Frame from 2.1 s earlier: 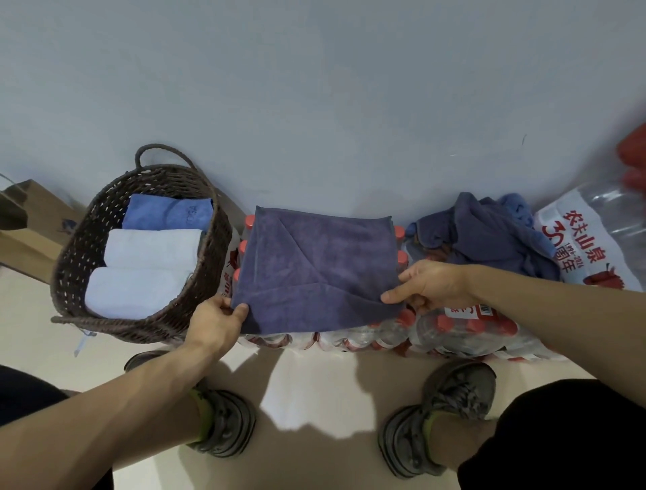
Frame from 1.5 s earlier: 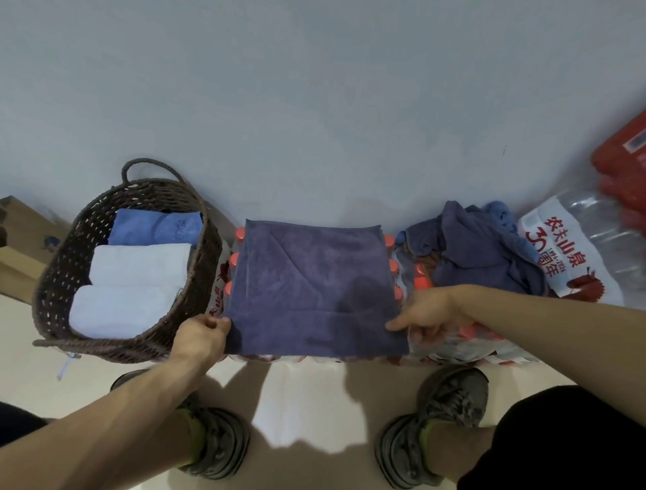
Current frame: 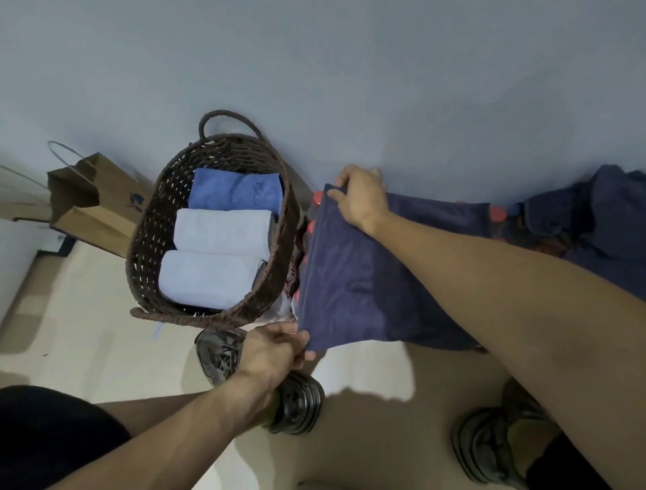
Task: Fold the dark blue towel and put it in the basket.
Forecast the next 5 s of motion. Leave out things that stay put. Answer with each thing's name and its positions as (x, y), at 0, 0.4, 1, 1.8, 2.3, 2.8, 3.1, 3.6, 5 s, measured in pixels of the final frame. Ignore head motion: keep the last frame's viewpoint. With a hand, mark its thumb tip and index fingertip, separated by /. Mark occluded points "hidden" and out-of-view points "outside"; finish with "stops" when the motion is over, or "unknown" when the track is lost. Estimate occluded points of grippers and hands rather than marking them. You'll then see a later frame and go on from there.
dark blue towel: (389, 273) (386, 277) (390, 275) (390, 271) (397, 272) (390, 265) (385, 261) (389, 266) (407, 270)
left hand: (307, 336)/(302, 329) (287, 337)/(297, 340) (282, 333)/(293, 349) (355, 236)/(336, 208) (360, 226)/(340, 196) (420, 244)/(418, 202) (467, 281)/(473, 245) (468, 283)/(473, 247) (449, 270)/(428, 262)
right hand: (331, 188)/(337, 186) (321, 194)/(332, 192) (314, 194)/(333, 188) (458, 228)/(473, 232) (481, 209)/(490, 222) (468, 248)/(480, 237) (480, 325)/(496, 332) (458, 350)/(475, 359) (473, 204)/(483, 230)

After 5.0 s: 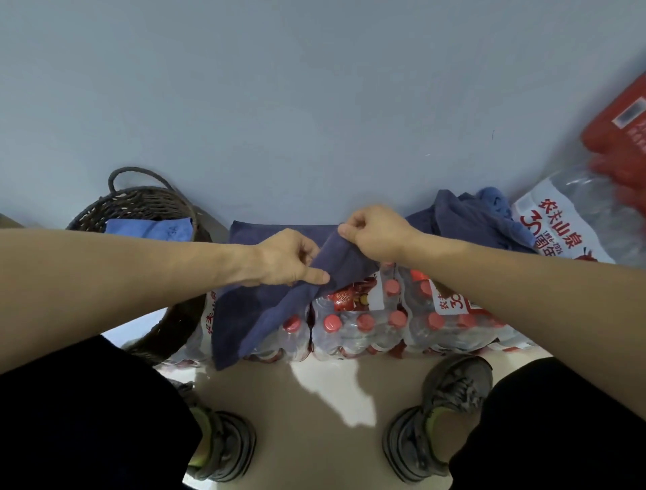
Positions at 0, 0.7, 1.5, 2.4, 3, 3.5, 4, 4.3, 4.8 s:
dark blue towel: (298, 283) (303, 269) (311, 301) (309, 301) (305, 303) (323, 291) (337, 287) (348, 283) (330, 290)
left hand: (330, 278)/(313, 274) (291, 298)/(284, 289) (241, 282)/(242, 282) (237, 275)/(233, 271) (256, 275)/(243, 274) (253, 249)/(236, 249) (368, 303)/(357, 270) (382, 297)/(371, 268) (339, 234)/(343, 260)
right hand: (341, 224)/(350, 242) (381, 232)/(376, 243) (399, 278)/(393, 286) (359, 267)/(387, 258) (369, 293)/(373, 281) (391, 252)/(397, 269) (417, 272)/(419, 277) (426, 260)/(434, 262) (329, 268)/(334, 259)

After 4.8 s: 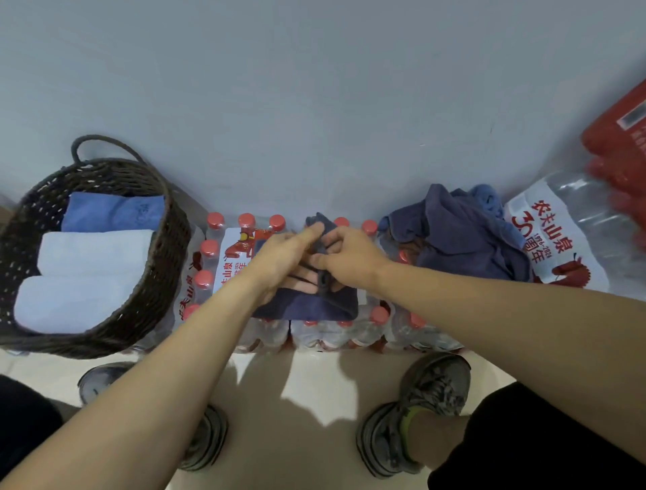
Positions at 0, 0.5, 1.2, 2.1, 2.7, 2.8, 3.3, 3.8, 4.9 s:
dark blue towel: (311, 283) (296, 278) (294, 278) (312, 272) (323, 275) (337, 276) (351, 297) (345, 295) (339, 291)
left hand: (323, 224)/(327, 252) (268, 269)/(261, 269) (274, 292)/(266, 277) (305, 236)/(299, 230) (343, 249)/(343, 227) (343, 251)/(340, 237) (334, 268)/(316, 248) (344, 352)/(337, 311) (318, 273)/(295, 273)
right hand: (311, 260)/(317, 251) (315, 283)/(305, 265) (305, 284)/(299, 246) (336, 267)/(353, 257) (326, 285)/(339, 264) (325, 281)/(342, 262) (369, 257)/(378, 243) (363, 342)/(351, 298) (362, 281)/(370, 290)

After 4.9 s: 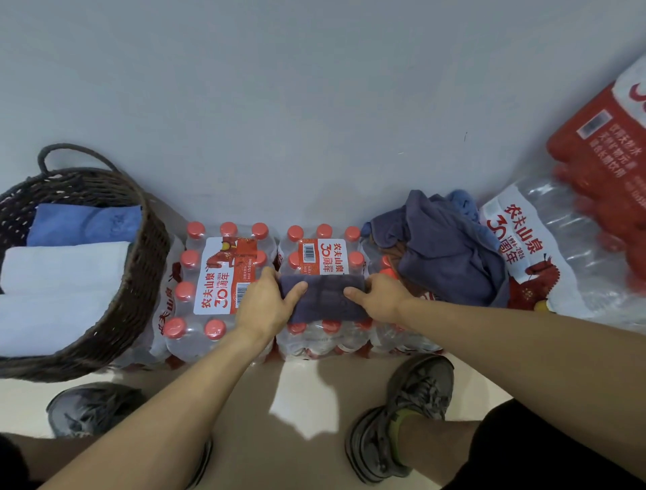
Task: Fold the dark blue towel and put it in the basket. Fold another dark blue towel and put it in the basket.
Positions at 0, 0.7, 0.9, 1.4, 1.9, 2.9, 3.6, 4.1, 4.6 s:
dark blue towel: (324, 298) (333, 294) (334, 289) (271, 224) (120, 214) (17, 315) (29, 320) (32, 316) (46, 311)
left hand: (303, 281)/(279, 282) (328, 279)/(308, 285) (338, 268)/(313, 267) (267, 189)/(263, 170) (77, 197)/(76, 190) outside outside/(14, 288) (12, 286)/(35, 244) (212, 212)/(210, 211)
right hand: (346, 287)/(355, 295) (356, 292)/(364, 296) (359, 303)/(372, 300) (283, 245)/(280, 239) (165, 207)/(171, 213) (53, 314)/(61, 304) (52, 349)/(62, 292) (68, 313)/(114, 273) (309, 220)/(319, 201)

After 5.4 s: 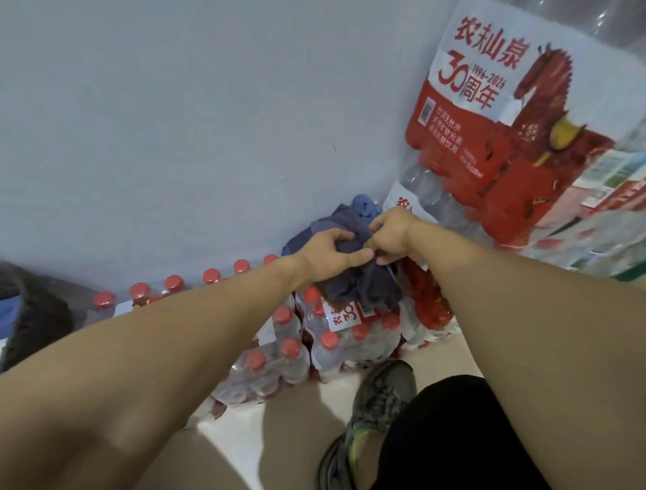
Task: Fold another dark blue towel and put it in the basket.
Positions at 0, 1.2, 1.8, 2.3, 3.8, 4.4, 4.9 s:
dark blue towel: (348, 261) (186, 280) (214, 280) (223, 270) (198, 312) (193, 321) (195, 322)
left hand: (373, 253)/(351, 235) (92, 229)/(109, 227) (51, 223)/(78, 232) (79, 217)/(86, 235) (158, 250)/(139, 255) (163, 278)/(170, 268) (148, 303)/(149, 296)
right hand: (367, 254)/(367, 244) (136, 265)/(143, 241) (123, 232)/(129, 246) (171, 208)/(179, 225) (138, 212)/(169, 233) (158, 275)/(143, 231) (207, 257)/(198, 256)

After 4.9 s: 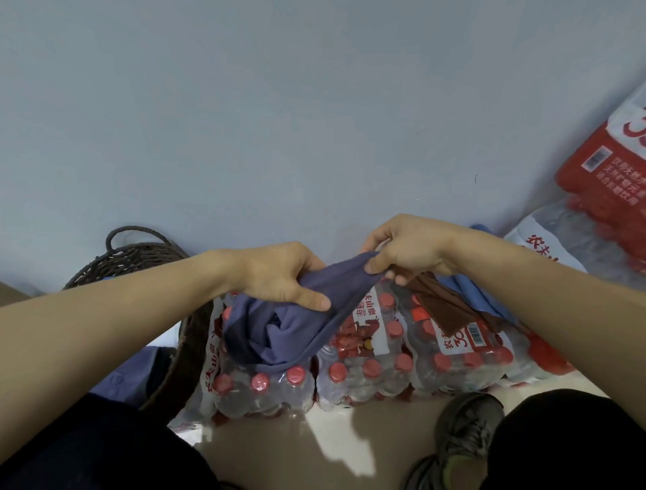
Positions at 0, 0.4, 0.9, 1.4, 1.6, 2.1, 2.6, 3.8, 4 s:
dark blue towel: (293, 318) (300, 304) (286, 311) (286, 335) (305, 377) (330, 382) (319, 376) (315, 334) (318, 336)
left hand: (332, 304)/(324, 297) (318, 277)/(308, 268) (261, 305)/(250, 287) (282, 353)/(283, 344) (288, 394)/(279, 396) (282, 362)/(277, 358) (265, 365)/(251, 356) (254, 266)/(244, 269) (251, 259)/(246, 270)
right hand: (372, 270)/(367, 267) (382, 255)/(381, 250) (327, 299)/(332, 297) (299, 354)/(298, 315) (339, 381)/(319, 361) (373, 391)/(361, 364) (360, 373)/(359, 355) (369, 272)/(381, 282) (367, 272)/(375, 280)

